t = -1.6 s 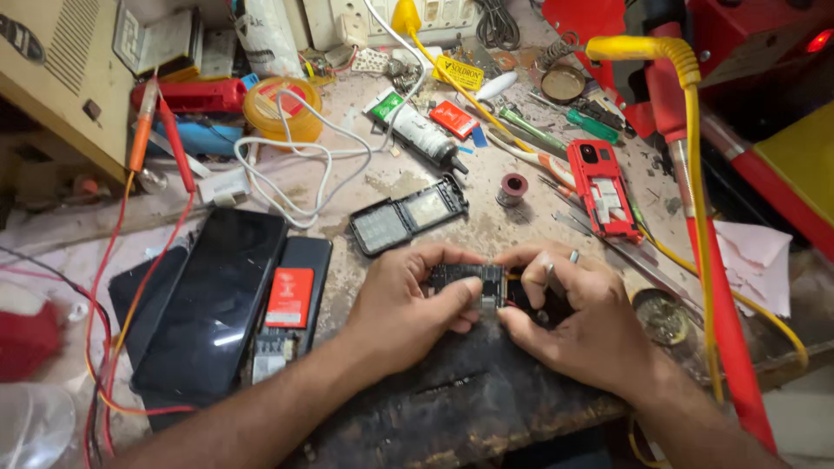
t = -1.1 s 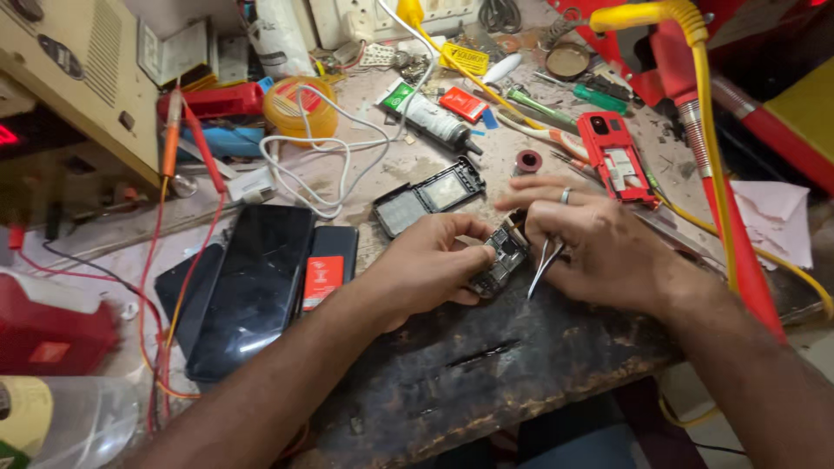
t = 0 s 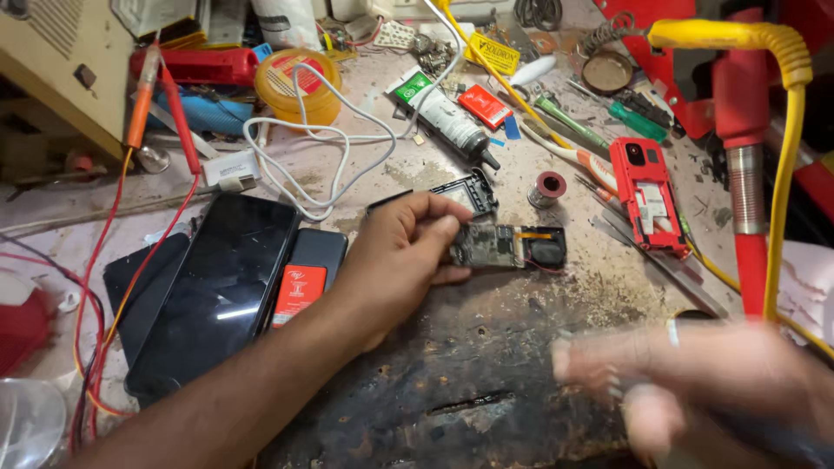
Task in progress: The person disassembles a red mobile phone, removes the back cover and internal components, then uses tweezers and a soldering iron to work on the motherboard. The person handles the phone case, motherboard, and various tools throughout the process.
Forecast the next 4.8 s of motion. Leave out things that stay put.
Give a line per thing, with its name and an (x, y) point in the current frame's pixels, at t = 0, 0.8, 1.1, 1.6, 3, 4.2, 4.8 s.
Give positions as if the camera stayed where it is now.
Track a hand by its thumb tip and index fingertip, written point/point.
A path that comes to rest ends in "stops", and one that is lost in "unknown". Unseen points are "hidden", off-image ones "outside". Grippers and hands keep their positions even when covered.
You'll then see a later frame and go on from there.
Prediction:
metal tweezers: (618, 391) (556, 279) (563, 279) (569, 279) (578, 287) (584, 273) (584, 271)
left hand: (454, 220)/(471, 220) (458, 216)/(457, 193) (461, 225)/(460, 199) (464, 225)/(465, 200) (463, 223)/(467, 198) stops
right hand: (615, 393)/(596, 377) (516, 280)/(533, 222) (524, 287)/(541, 231) (529, 285)/(545, 230) (536, 291)/(552, 234) (536, 278)/(571, 223) (539, 280)/(571, 224)

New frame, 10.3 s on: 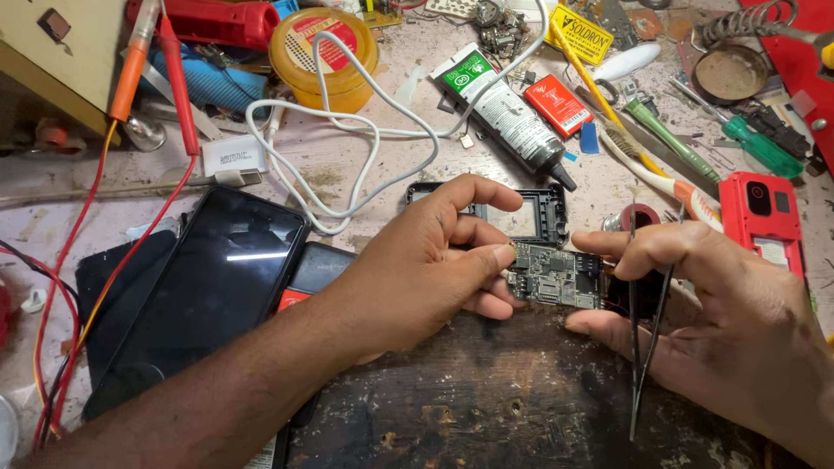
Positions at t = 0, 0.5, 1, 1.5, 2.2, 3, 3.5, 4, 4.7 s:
metal tweezers: (645, 336) (721, 385) (675, 336) (679, 322) (684, 335) (683, 328) (684, 328) (684, 328) (734, 280)
left hand: (506, 253)/(515, 211) (506, 261)/(530, 238) (505, 269)/(532, 239) (507, 271)/(534, 241) (497, 266)/(528, 233) (494, 269)/(526, 216) (494, 269)/(527, 215) (502, 271)/(526, 216) (499, 267)/(530, 224)
right hand: (591, 328)/(631, 268) (612, 329)/(646, 259) (619, 332)/(630, 282) (620, 319)/(605, 280) (597, 325)/(591, 286) (593, 323)/(588, 282) (593, 327)/(592, 282) (591, 326)/(590, 283) (627, 289)/(626, 255)

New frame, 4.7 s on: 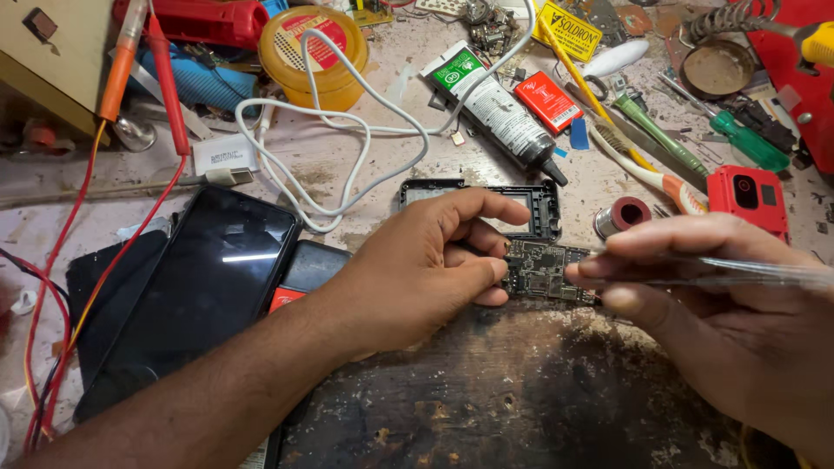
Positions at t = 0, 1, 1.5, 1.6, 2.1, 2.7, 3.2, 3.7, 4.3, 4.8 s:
phone motherboard: (550, 271) (532, 274) stops
metal tweezers: (723, 274) (693, 299) (690, 308) (691, 312) (690, 297) (691, 295) (689, 292) (689, 298) stops
left hand: (493, 264)/(524, 220) (509, 309)/(526, 251) stops
right hand: (620, 284)/(618, 250) (592, 306)/(586, 282) (595, 299)/(587, 281) (592, 302)/(582, 285) (596, 288)/(589, 275) (594, 293)/(589, 277) (593, 295)/(591, 277) (596, 297)/(582, 284) stops

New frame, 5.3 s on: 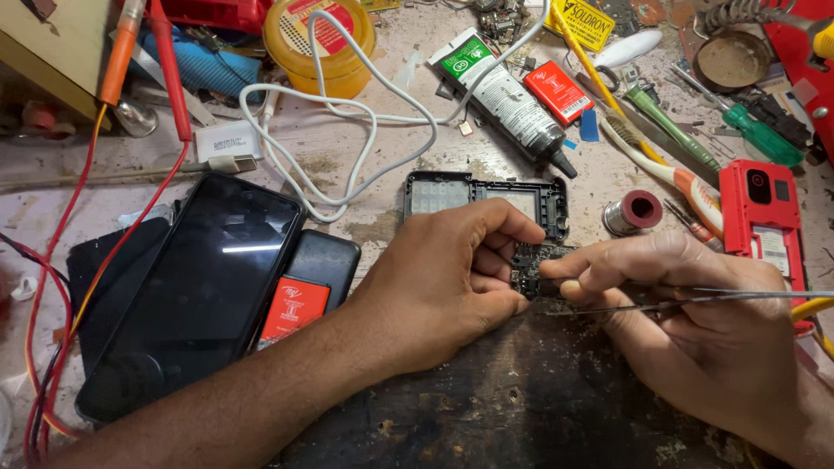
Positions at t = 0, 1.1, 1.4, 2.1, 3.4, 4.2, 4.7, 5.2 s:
right hand: (606, 290)/(593, 278) (603, 290)/(595, 275) (607, 289)/(597, 273) (597, 289)/(586, 278) (592, 287)/(585, 277) (588, 293)/(579, 279) (589, 285)/(580, 275) (584, 296)/(575, 282)

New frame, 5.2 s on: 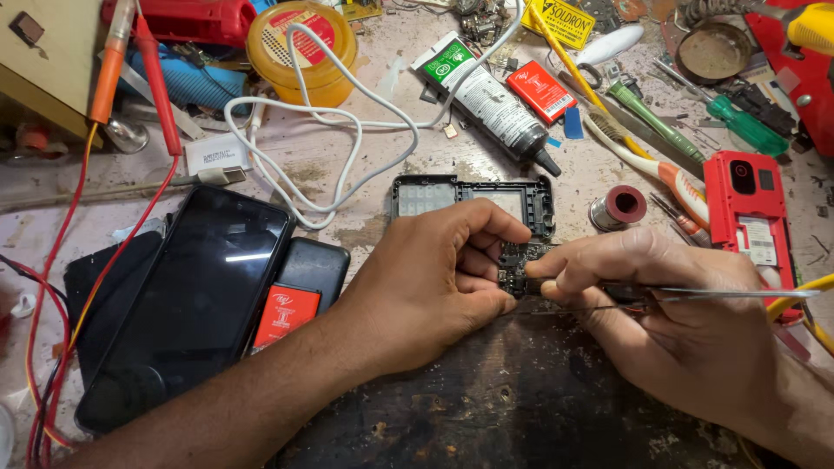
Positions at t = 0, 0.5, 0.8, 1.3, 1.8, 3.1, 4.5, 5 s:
phone motherboard: (520, 268) (519, 269) (521, 268) (521, 268) (521, 268) (547, 269) (542, 304) (541, 291)
metal tweezers: (680, 294) (679, 293) (679, 288) (678, 287) (679, 285) (707, 284) (685, 266) (634, 231)
left hand: (508, 302)/(518, 242) (507, 301)/(517, 242) (507, 300)/(519, 242) (505, 299)/(518, 241) (506, 299)/(519, 242) (506, 301)/(519, 241) (510, 305)/(522, 261) (515, 314)/(531, 231)
right hand: (578, 292)/(568, 279) (577, 298)/(567, 281) (582, 293)/(568, 276) (592, 299)/(574, 277) (592, 296)/(574, 282) (600, 281)/(630, 265) (652, 219)/(645, 186) (795, 38)/outside

